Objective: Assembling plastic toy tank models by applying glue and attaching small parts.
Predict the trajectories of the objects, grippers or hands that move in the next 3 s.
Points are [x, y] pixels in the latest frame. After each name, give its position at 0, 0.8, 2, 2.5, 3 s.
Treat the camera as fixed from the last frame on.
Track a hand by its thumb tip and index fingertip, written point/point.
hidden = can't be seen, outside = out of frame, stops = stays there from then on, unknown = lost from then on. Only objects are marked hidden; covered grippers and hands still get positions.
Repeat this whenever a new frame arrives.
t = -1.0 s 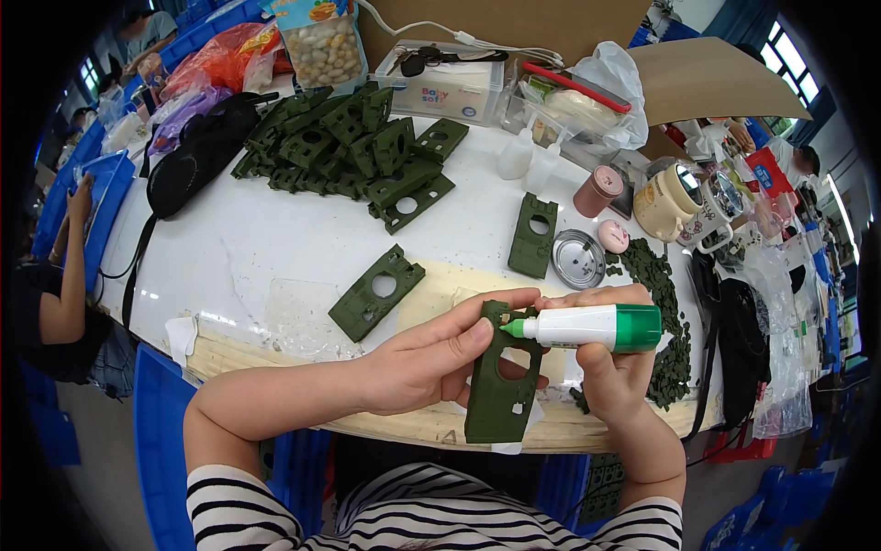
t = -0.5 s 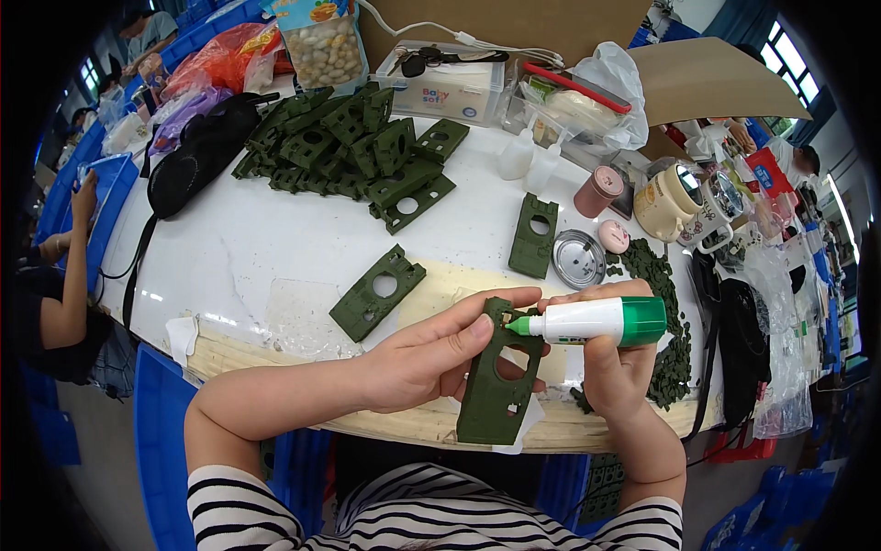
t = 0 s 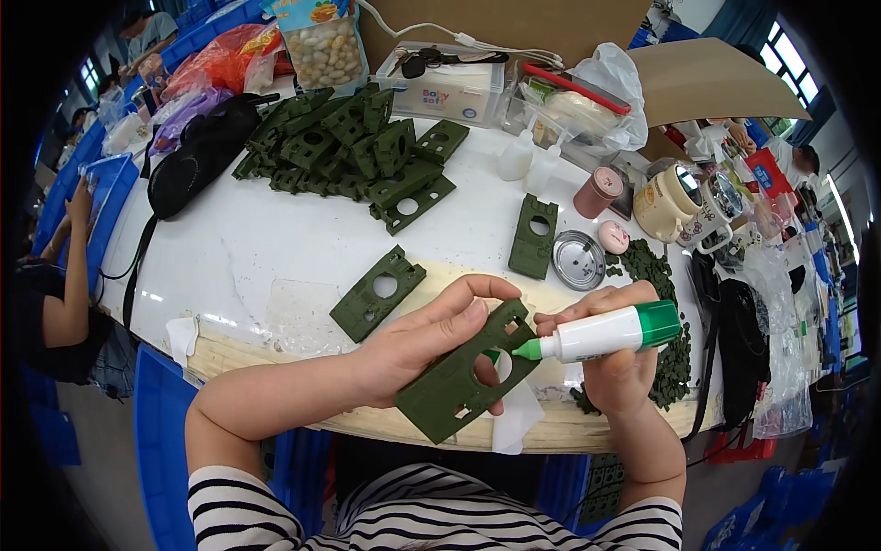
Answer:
green plastic tank hull plate: [469, 371] [498, 302] [465, 305] [493, 337] [500, 348]
white and green glue bottle: [606, 333] [607, 354] [607, 297] [619, 295] [611, 309]
left hand: [482, 297]/[514, 296] [453, 325]/[515, 246] [492, 355]/[472, 254] [472, 304]/[493, 265] [499, 349]/[515, 271]
right hand: [622, 362]/[596, 300] [635, 383]/[581, 332] [627, 301]/[602, 269] [643, 301]/[609, 271] [621, 325]/[608, 282]

